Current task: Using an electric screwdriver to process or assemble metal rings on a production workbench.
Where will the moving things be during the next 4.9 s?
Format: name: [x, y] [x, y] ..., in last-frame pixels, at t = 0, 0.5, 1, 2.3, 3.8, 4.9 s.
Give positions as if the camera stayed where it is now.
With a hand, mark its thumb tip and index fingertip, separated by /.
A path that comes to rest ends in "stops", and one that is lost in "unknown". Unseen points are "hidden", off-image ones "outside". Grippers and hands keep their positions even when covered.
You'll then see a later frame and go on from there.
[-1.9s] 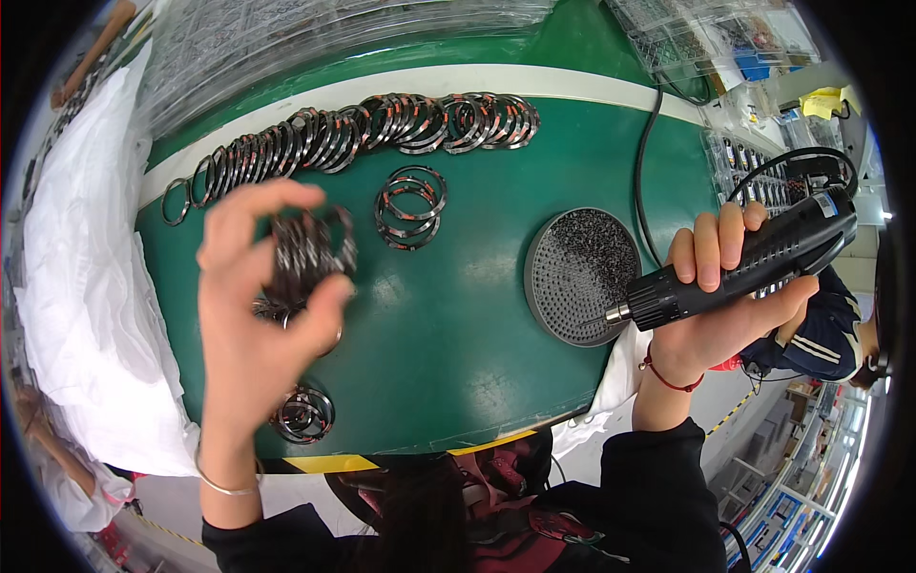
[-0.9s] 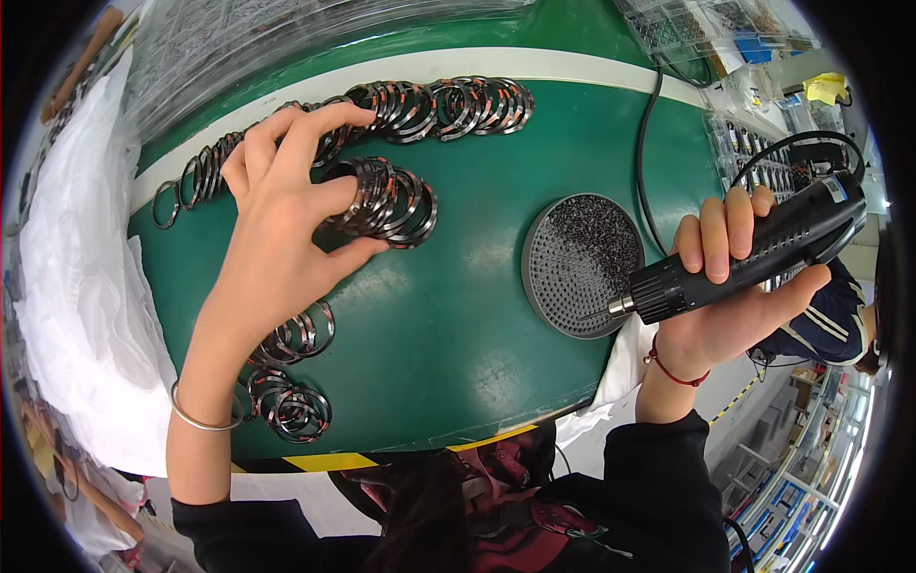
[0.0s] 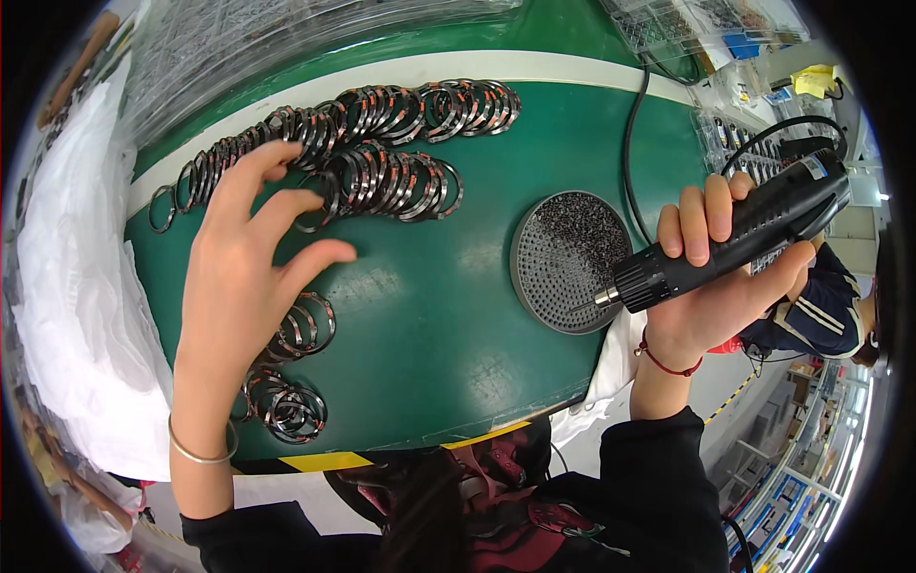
black electric screwdriver: [727, 233] [729, 233] [750, 273] [694, 332] [697, 327] hidden
black metal ring: [312, 201] [290, 201] stops
black metal ring: [308, 322] [308, 322] [473, 320] [522, 341] stops
left hand: [335, 256]/[303, 210] [319, 370]/[315, 318] [464, 365]/[467, 356] [534, 366]/[519, 356] [547, 360]/[519, 346] [535, 358]/[520, 337]
right hand: [816, 262]/[746, 184] [820, 263]/[750, 181] [825, 359]/[785, 218] [740, 477]/[754, 275] [767, 452]/[759, 278] unknown

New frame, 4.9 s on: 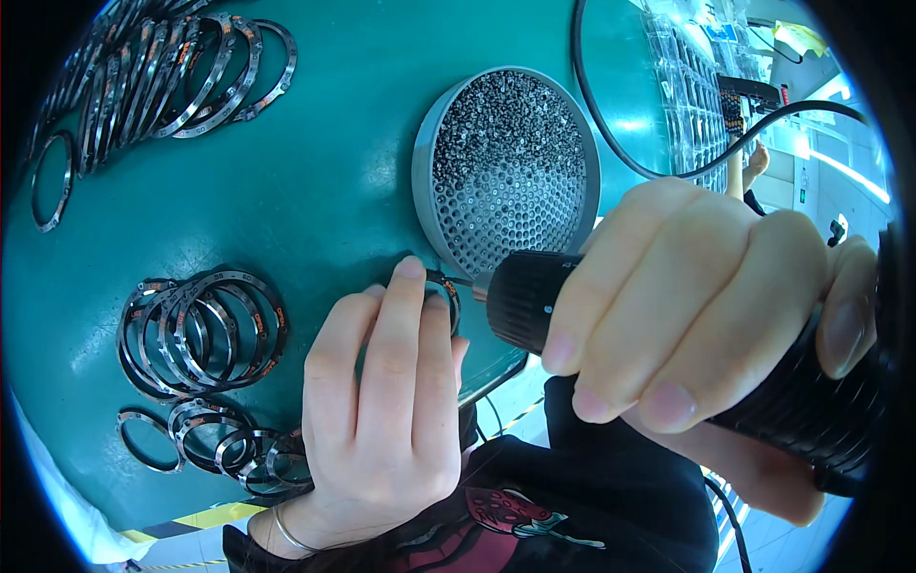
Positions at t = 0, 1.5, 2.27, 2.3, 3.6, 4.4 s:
black electric screwdriver: hidden [675, 381] [718, 279] [720, 279] [735, 276] [732, 288]
black metal ring: [421, 309] [403, 314] [401, 301] [400, 299] [330, 228] [330, 228]
black metal ring: [232, 331] [232, 331] [232, 331] [232, 331] [233, 332] [401, 331]
left hand: [448, 337]/[419, 306] [447, 333]/[397, 305] [433, 332]/[404, 316] [431, 329]/[402, 316] [312, 351]/[244, 369] [445, 350]/[402, 341]

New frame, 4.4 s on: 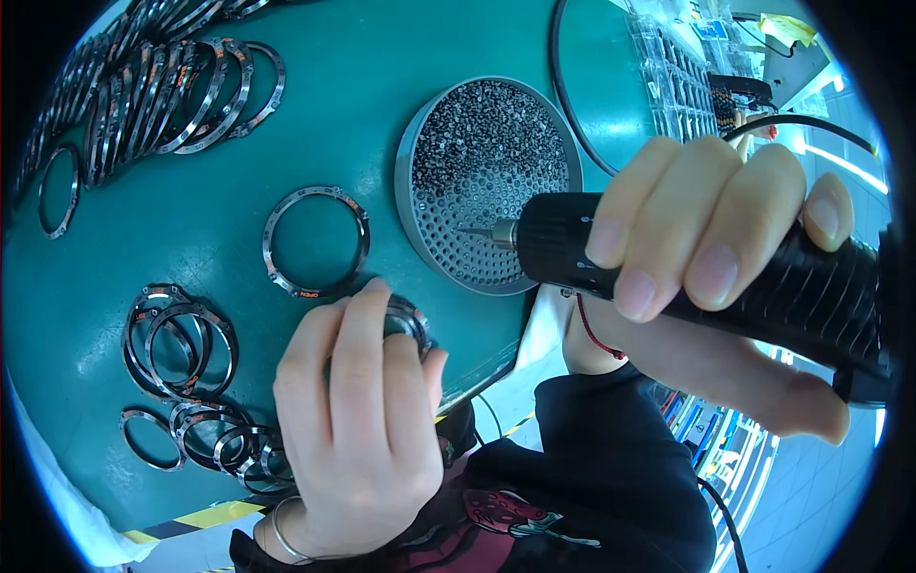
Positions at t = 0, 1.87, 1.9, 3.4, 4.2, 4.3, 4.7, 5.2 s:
black electric screwdriver: [701, 272] [688, 310] [694, 313] hidden [698, 232] [695, 265] [713, 287] [665, 328]
black metal ring: [388, 332] [403, 310] [407, 310] [402, 317] [401, 315] [391, 331] [408, 314] [410, 312]
left hand: [429, 349]/[386, 340] [419, 337]/[404, 321] [421, 337]/[406, 321] [424, 356]/[409, 326] [435, 346]/[387, 310] [433, 361]/[379, 313] [425, 346]/[388, 308] [428, 346]/[391, 308]
right hand: [785, 476]/[839, 226] [834, 416]/[830, 255] [836, 419]/[833, 259] unknown

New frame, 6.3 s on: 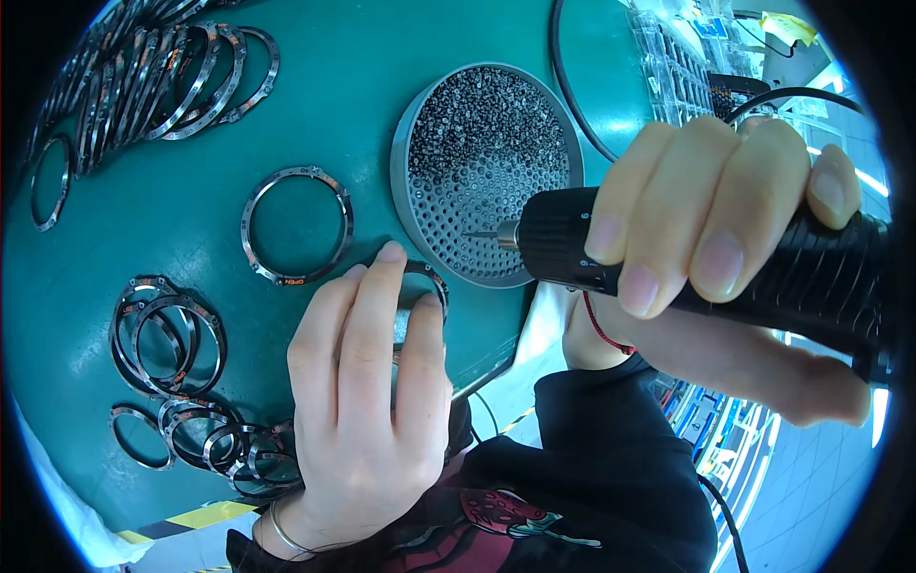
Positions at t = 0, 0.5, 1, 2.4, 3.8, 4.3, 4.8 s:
black electric screwdriver: [701, 262] [677, 315] [642, 329] [719, 310] [711, 272] [725, 299] [708, 283]
black metal ring: [405, 301] [410, 300] [400, 304] [406, 293] [300, 222] stops
black metal ring: hidden hidden hidden hidden [368, 390] [402, 321] [405, 320]
left hand: [405, 335]/[403, 311] [406, 342]/[402, 314] [403, 346]/[402, 316] [419, 341]/[411, 312] [372, 427]/[353, 411] [421, 359]/[391, 341] [419, 361]/[410, 334]
right hand: [792, 469]/[850, 195] [752, 513]/[830, 299] [734, 523]/[809, 311] [792, 479]/[857, 274] [788, 466]/[848, 216] [804, 474]/[865, 269] [781, 476]/[851, 221]

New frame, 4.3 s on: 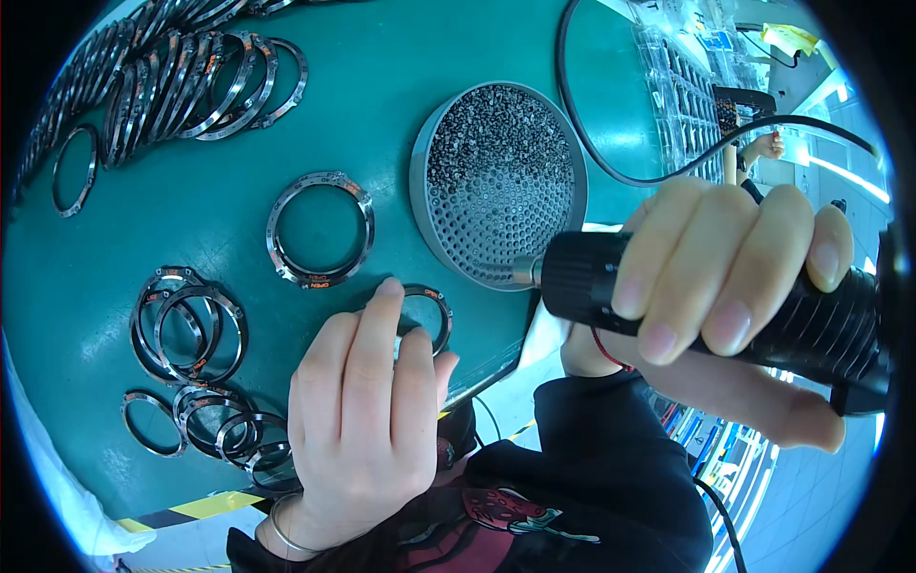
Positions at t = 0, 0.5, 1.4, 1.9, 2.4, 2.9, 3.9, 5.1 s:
black electric screwdriver: [713, 304] [696, 288] [660, 350] [710, 284] [692, 303] [674, 342] [693, 298] [707, 258]
left hand: [431, 359]/[404, 340] [429, 361]/[422, 335] [434, 351]/[415, 340] [454, 357]/[421, 337] [417, 349]/[415, 347] [422, 353]/[415, 350] [441, 347]/[413, 345] [448, 348]/[411, 349]
right hand: [796, 473]/[843, 270] [772, 474]/[822, 226] [709, 568]/[827, 358] [798, 436]/[829, 246] [780, 480]/[822, 266] [741, 513]/[808, 309] [785, 471]/[821, 254] [804, 423]/[827, 217]

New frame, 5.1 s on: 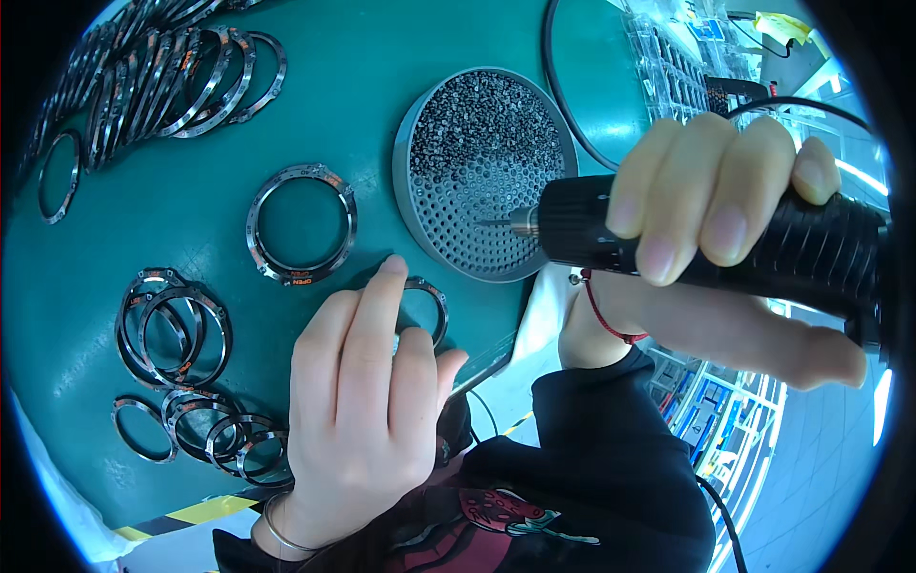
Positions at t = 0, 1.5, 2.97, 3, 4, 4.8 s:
black electric screwdriver: [707, 244] [659, 350] [735, 258] [747, 264] [685, 341] [711, 234]
black metal ring: [409, 315] [411, 307] [265, 232] stops
left hand: [437, 344]/[397, 346] [425, 343]/[388, 340] [425, 350]/[410, 334] [428, 354]/[415, 340] [443, 344]/[405, 364] [418, 358]/[419, 356]
right hand: [809, 415]/[834, 198] [719, 525]/[800, 316] [812, 462]/[856, 215] [829, 455]/[870, 229] [731, 526]/[815, 302] [797, 434]/[823, 162]

